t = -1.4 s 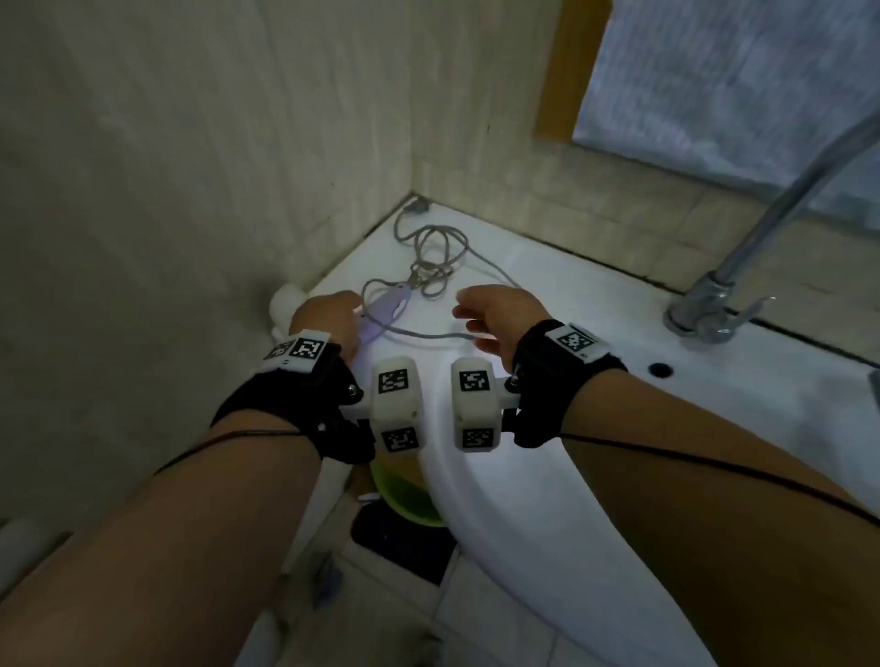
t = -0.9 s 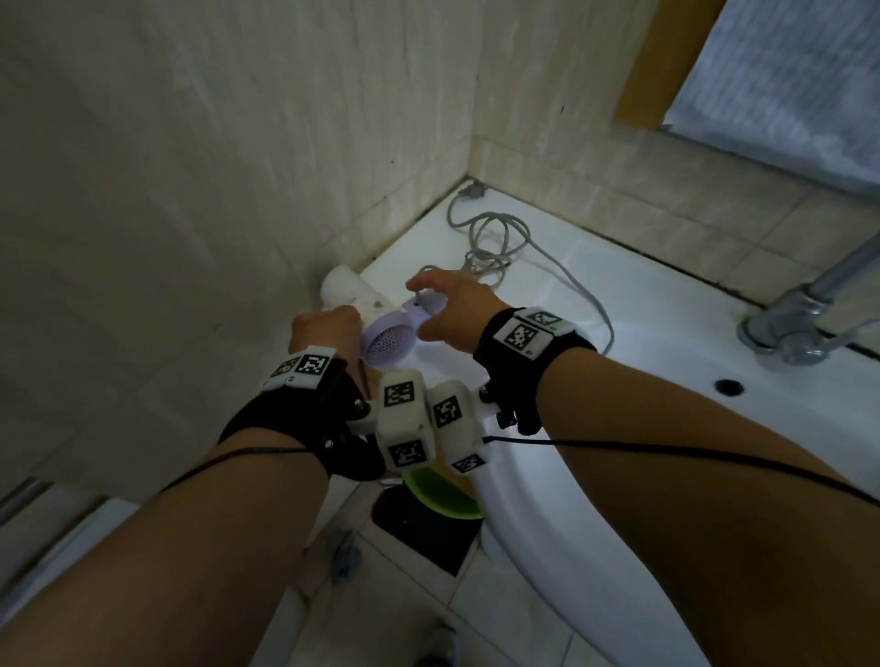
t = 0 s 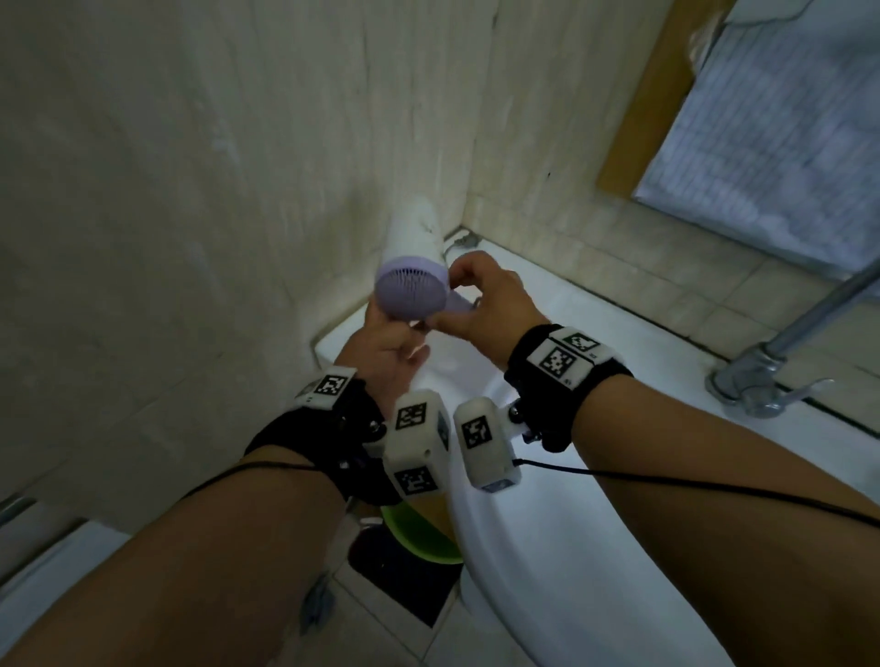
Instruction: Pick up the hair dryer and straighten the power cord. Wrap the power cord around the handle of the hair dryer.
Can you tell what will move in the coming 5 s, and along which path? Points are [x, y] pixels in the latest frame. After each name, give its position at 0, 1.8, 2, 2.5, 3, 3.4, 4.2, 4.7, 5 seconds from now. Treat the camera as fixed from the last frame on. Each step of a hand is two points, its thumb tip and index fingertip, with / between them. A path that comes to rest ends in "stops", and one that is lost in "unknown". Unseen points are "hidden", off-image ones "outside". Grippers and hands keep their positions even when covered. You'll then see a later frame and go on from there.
white and purple corded hair dryer: [415, 275] [385, 8] [360, 45] [323, 70] outside outside [615, 188] [629, 249] [596, 207]
left hand: [427, 341]/[413, 284] [516, 105]/[511, 106] [456, 187]/[413, 131] [411, 165]/[400, 151] [553, 88]/[540, 49] [450, 79]/[461, 27] [573, 303]/[550, 257] [567, 308]/[516, 241] [579, 252]/[531, 254]
right hand: [419, 316]/[443, 281] outside outside [822, 268]/[805, 261] [596, 358]/[608, 368] [745, 260]/[716, 278] [844, 127]/[800, 155] [832, 121]/[826, 159] [739, 226]/[748, 260]

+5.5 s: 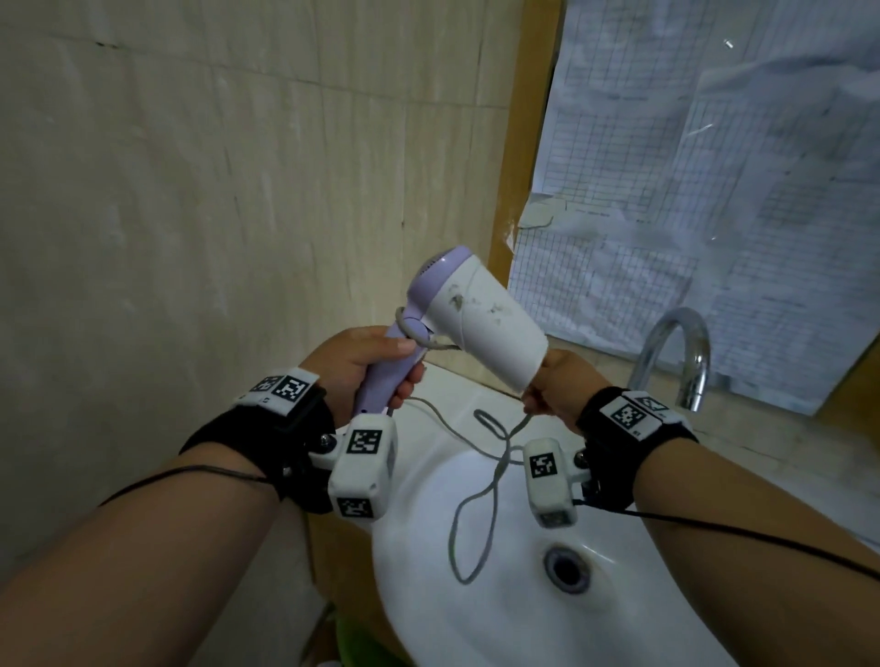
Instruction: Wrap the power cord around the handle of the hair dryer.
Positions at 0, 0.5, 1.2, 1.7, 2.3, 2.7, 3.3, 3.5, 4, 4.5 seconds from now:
white and purple corded hair dryer: [455, 311] [463, 414] [452, 327] [436, 304] [471, 416] [444, 381] [422, 295] [407, 281] [469, 355] [457, 441]
left hand: [415, 349]/[419, 359] [417, 425]/[422, 406] [427, 353]/[402, 350] [398, 338]/[399, 348] [420, 409]/[425, 399] [421, 380]/[404, 378] [400, 322]/[388, 316] [375, 316]/[382, 318] [392, 357]/[402, 357] [421, 430]/[432, 409]
right hand: [516, 373]/[512, 381] [502, 343]/[510, 355] [475, 397]/[480, 414] [475, 381]/[471, 383] [509, 349]/[508, 345] [501, 356]/[494, 351] [472, 339]/[471, 377] [470, 360]/[476, 393] [505, 380]/[502, 382] [490, 376]/[504, 373]

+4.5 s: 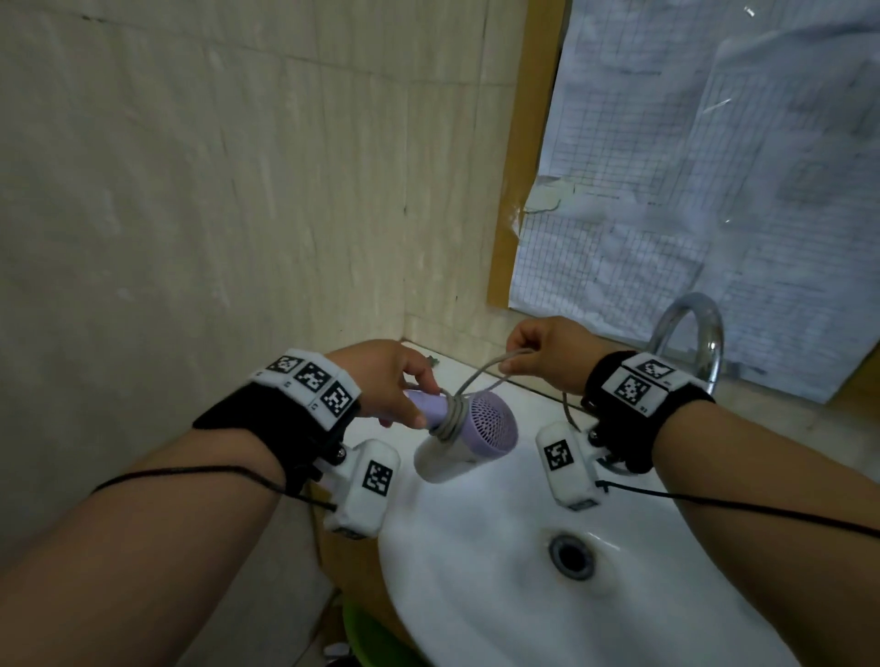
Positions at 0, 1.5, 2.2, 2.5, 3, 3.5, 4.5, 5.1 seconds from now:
white and purple corded hair dryer: [463, 430] [479, 367] [436, 425] [424, 407] [427, 311] [471, 381] [425, 309] [475, 369]
left hand: [426, 420]/[437, 399] [406, 371]/[424, 376] [412, 409]/[409, 410] [398, 394]/[396, 395] [355, 337]/[376, 347] [403, 381]/[412, 379] [375, 338]/[390, 348] [400, 377]/[416, 375]
right hand: [496, 365]/[512, 361] [496, 372]/[485, 358] [502, 326]/[509, 341] [476, 361]/[466, 371] [487, 397]/[494, 426] [494, 385]/[506, 397] [454, 388]/[444, 409] [498, 389]/[482, 394]

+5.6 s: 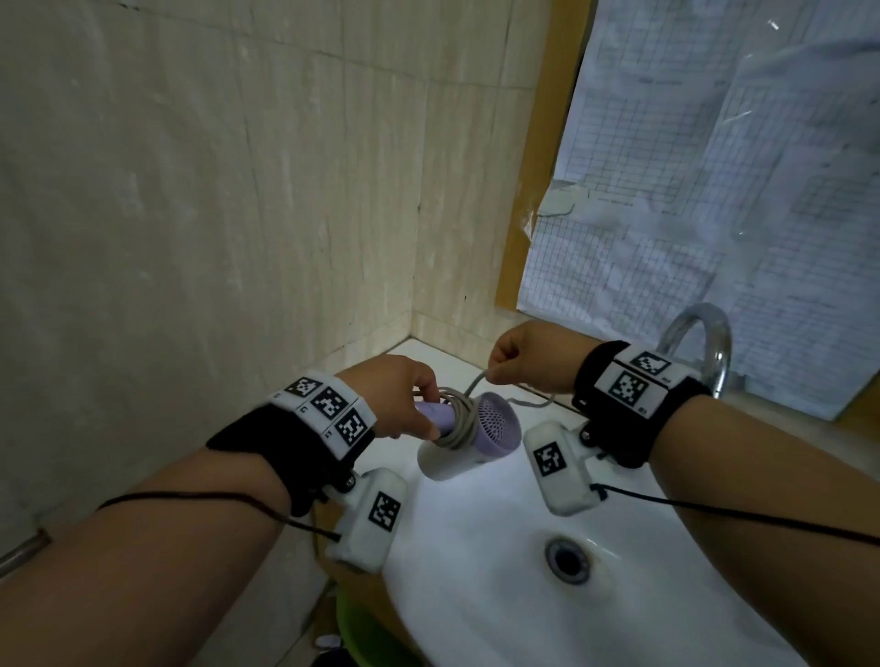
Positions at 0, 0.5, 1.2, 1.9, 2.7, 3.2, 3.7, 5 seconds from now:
white and purple corded hair dryer: [469, 433] [463, 357] [499, 332] [496, 454] [481, 329] [496, 321] [527, 428] [466, 344]
left hand: [438, 429]/[441, 406] [445, 382]/[421, 371] [435, 361]/[435, 364] [460, 444]/[461, 423] [444, 354]/[441, 358] [421, 339]/[445, 357] [456, 380]/[458, 415] [442, 383]/[445, 374]
right hand: [483, 373]/[496, 379] [453, 386]/[456, 409] [485, 401]/[500, 435] [504, 375]/[522, 382] [481, 392]/[479, 419] [494, 403]/[500, 424] [523, 382]/[510, 388] [472, 396]/[458, 402]

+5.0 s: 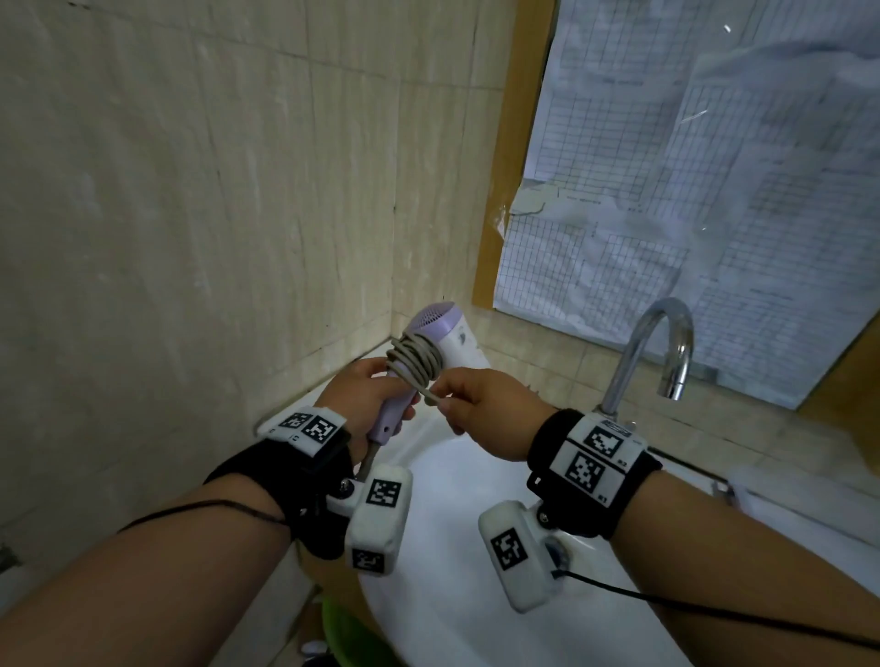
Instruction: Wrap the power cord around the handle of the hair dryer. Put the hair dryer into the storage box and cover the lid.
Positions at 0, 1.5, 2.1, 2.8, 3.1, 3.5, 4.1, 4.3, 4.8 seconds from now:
white and purple corded hair dryer: [435, 342] [426, 282] [433, 315] [438, 308] [422, 304] [440, 304] [539, 309] [595, 322] [741, 342]
left hand: [411, 382]/[415, 373] [420, 340]/[443, 329] [440, 379]/[425, 387] [436, 344]/[438, 362] [422, 336]/[406, 343] [438, 342]/[417, 338] [558, 328]/[546, 342] [613, 350]/[601, 362] [776, 408]/[767, 389]
right hand: [439, 394]/[426, 400] [434, 425]/[414, 411] [435, 429]/[436, 418] [435, 424]/[423, 396] [455, 429]/[451, 407] [469, 417]/[466, 400] [558, 445]/[576, 389] [595, 457]/[622, 417] [782, 489]/[800, 433]

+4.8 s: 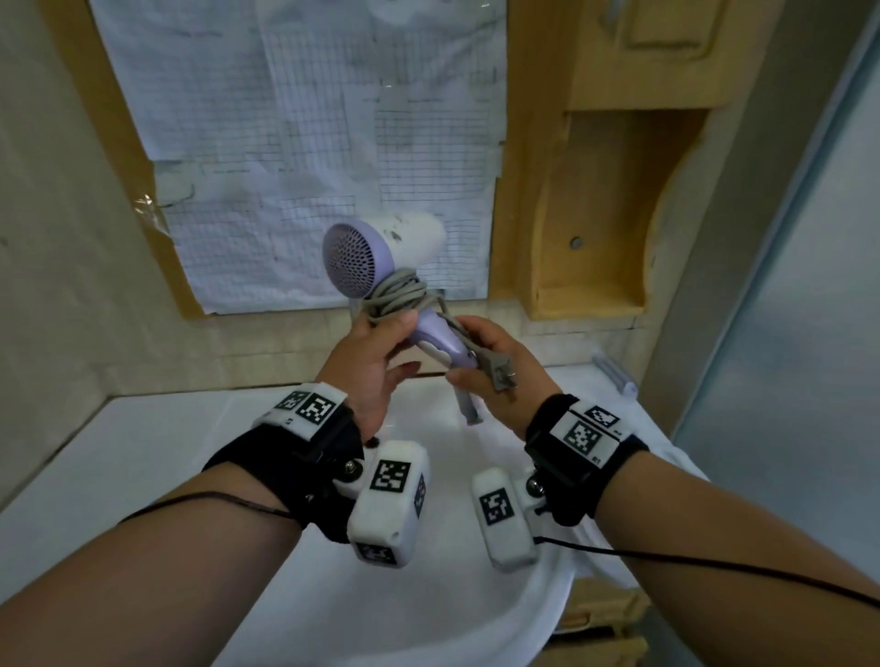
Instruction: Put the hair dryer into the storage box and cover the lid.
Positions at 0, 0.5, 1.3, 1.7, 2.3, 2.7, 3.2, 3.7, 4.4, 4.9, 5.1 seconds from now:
white and purple corded hair dryer: [385, 268] [529, 330] [519, 381] [517, 388] [523, 403] stops
white box lid with gray handle: [665, 465] [665, 465] [665, 465] [665, 465] [665, 465] [665, 465] [665, 465] [665, 465] [642, 498] [638, 498] [639, 488]
left hand: [410, 314]/[415, 299] [513, 348]/[514, 346] [507, 381]/[493, 383] [502, 406]/[488, 391] [481, 404]/[476, 414] [497, 421]/[495, 416] [499, 412]/[490, 397] [508, 387]/[494, 377] [522, 424]/[530, 414] [511, 422]/[527, 414] [512, 417]/[531, 411]
right hand: [450, 372]/[450, 323] [564, 397]/[564, 371] [581, 384]/[566, 374] [570, 371]/[549, 354] [590, 369]/[572, 370] [551, 385]/[577, 401] [542, 399]/[541, 402] [622, 379]/[607, 379] [636, 508]/[619, 492] [635, 517]/[621, 491] [636, 508]/[625, 481]

